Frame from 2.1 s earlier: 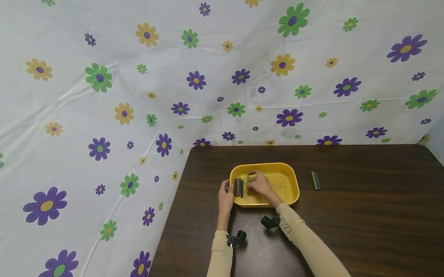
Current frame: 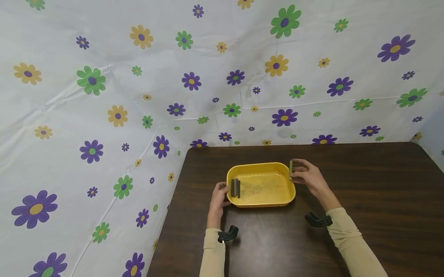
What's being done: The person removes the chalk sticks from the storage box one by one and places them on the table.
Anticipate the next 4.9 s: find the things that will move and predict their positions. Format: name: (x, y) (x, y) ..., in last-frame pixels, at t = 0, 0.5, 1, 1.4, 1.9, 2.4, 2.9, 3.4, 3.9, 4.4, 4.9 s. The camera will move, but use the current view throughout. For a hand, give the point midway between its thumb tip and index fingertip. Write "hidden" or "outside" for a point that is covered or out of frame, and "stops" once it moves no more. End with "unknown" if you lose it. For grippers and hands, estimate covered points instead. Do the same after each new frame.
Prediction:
olive green chalk stick: (291, 170) (302, 170) (313, 174) (318, 176) (319, 179) (316, 180) stops
right hand: (293, 167) (304, 167) (315, 170) (320, 173) (323, 178) (322, 178) (327, 176) (323, 169) (315, 165) (306, 165) (294, 163)

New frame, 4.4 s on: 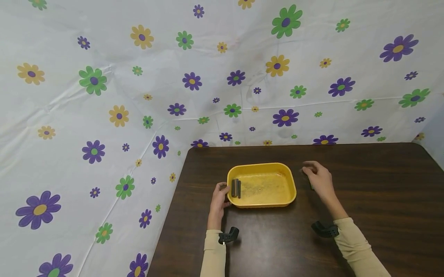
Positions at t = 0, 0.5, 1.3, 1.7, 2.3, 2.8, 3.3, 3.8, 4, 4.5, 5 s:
right hand: (307, 165) (294, 163) (275, 166) (264, 169) (251, 174) (243, 179) (239, 184) stops

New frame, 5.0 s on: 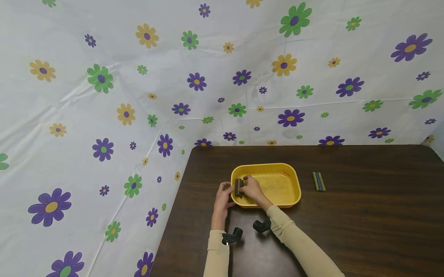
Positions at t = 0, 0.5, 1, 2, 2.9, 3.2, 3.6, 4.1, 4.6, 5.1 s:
dark grey chalk stick: (241, 189) (241, 188) (242, 188) (255, 175) (274, 173) (279, 173) (283, 172) (292, 171) (301, 172) (311, 174)
right hand: (241, 186) (240, 187) (241, 186) (255, 172) (274, 169) (280, 169) (284, 168) (294, 167) (303, 168) (312, 171)

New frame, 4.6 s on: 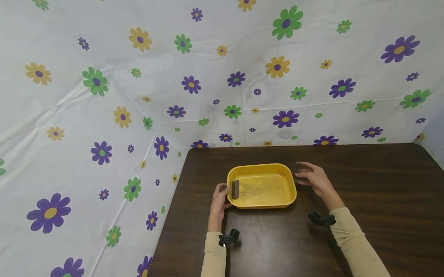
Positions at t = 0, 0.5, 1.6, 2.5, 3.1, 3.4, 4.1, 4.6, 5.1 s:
dark grey chalk stick: (296, 172) (306, 174) (321, 181) stops
right hand: (298, 169) (307, 171) (326, 177) (326, 178) (328, 172) (324, 168) (315, 164) (301, 164) (290, 166)

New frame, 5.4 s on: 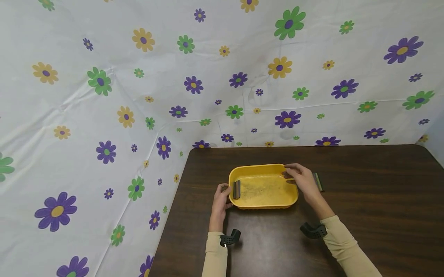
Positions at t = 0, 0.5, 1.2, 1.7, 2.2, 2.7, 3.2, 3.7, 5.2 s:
right hand: (287, 168) (278, 169) (267, 173) (260, 176) (256, 178) (252, 180) (247, 183) (240, 186) (236, 189)

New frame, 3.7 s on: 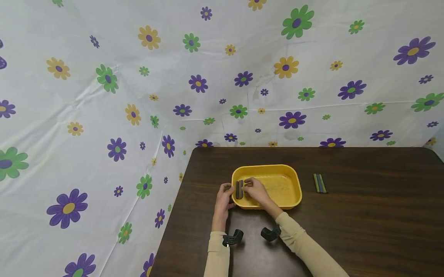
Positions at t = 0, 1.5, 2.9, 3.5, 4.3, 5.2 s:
brown chalk stick: (241, 189) (240, 189) (240, 188) (251, 181) (270, 176) (286, 175)
right hand: (243, 186) (239, 189) (239, 186) (251, 177) (271, 170) (288, 170)

